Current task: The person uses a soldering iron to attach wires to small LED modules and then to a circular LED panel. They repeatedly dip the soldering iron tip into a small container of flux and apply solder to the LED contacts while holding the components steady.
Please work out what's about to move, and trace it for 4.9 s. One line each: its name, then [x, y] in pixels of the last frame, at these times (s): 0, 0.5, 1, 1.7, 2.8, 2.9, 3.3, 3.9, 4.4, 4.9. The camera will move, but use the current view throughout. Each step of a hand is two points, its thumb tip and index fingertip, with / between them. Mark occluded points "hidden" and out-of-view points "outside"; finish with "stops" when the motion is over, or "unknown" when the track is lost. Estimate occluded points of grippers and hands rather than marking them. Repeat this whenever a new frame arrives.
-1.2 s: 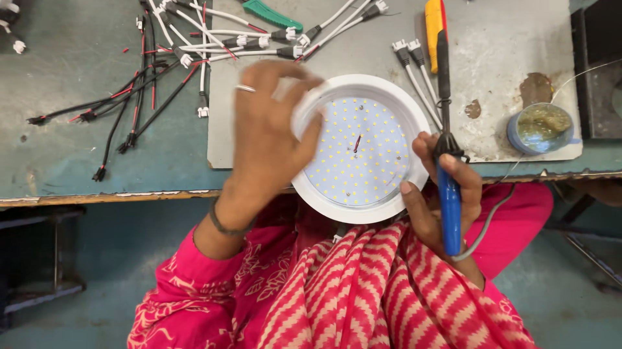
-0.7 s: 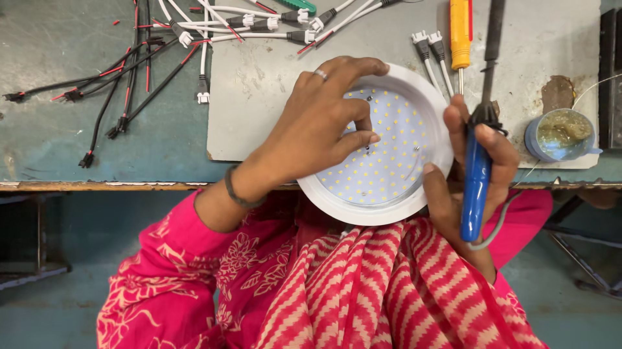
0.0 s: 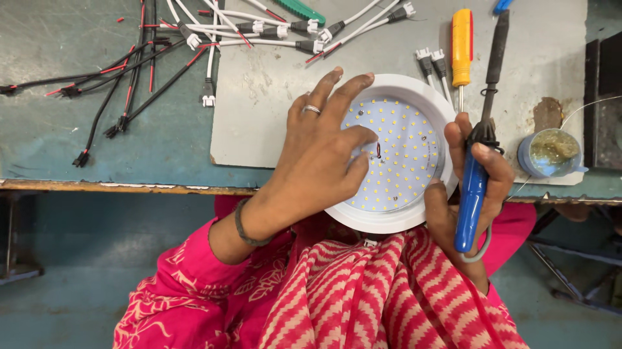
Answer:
blue-handled soldering iron: [482, 138] [480, 135] [482, 134] [480, 136] [560, 150] [587, 161] outside outside [528, 149] [503, 148]
small blue flux container: [551, 153] [551, 153] [551, 153] [551, 153] [551, 153] [551, 153] [551, 153] [550, 159] [432, 173] [412, 172]
left hand: [366, 155]/[369, 142] [371, 156]/[363, 150] [370, 156]/[357, 154] [370, 161]/[380, 160] [377, 164]/[376, 160] [379, 164]/[382, 160] [377, 164]/[386, 165] [367, 171]/[369, 167] [379, 164]/[375, 158] [381, 162]/[373, 154]
right hand: [437, 185]/[474, 154] [438, 182]/[473, 146] [440, 183]/[475, 146] [440, 183]/[473, 146] [474, 180]/[547, 170] [500, 182]/[584, 176] [544, 186]/outside [504, 170]/[614, 169] [420, 202]/[507, 177] [406, 202]/[481, 175]

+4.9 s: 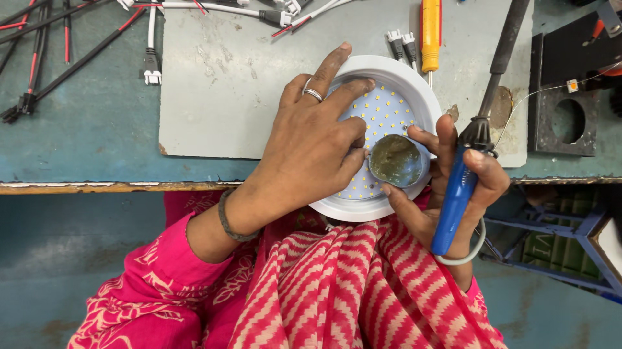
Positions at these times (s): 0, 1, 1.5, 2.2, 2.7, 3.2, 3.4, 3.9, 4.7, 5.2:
round white LED panel: [365, 139] [365, 139] [365, 138] [355, 145] [353, 145] [366, 140] stops
blue-handled soldering iron: [477, 136] [607, 154] [589, 134] [502, 196] [438, 215] [549, 229] [510, 211] [472, 203] [469, 211] [470, 208]
small blue flux container: [398, 161] [506, 144] [502, 123] [494, 134] stops
left hand: [359, 149]/[351, 141] [355, 147]/[348, 143] [352, 149]/[348, 139] [348, 152]/[341, 141] [346, 150]/[339, 142] [358, 149]/[348, 141] [357, 149]/[348, 142] [360, 149]/[352, 139] [355, 143]/[353, 138] [355, 144]/[353, 135]
right hand: [383, 189]/[460, 162] [477, 166]/[596, 172] [477, 141]/[583, 140] [476, 222]/[508, 207] [418, 230]/[436, 220] [583, 271]/[569, 236] [558, 225]/[537, 216] [499, 200]/[518, 205] [492, 215]/[498, 210] [491, 206]/[527, 209]

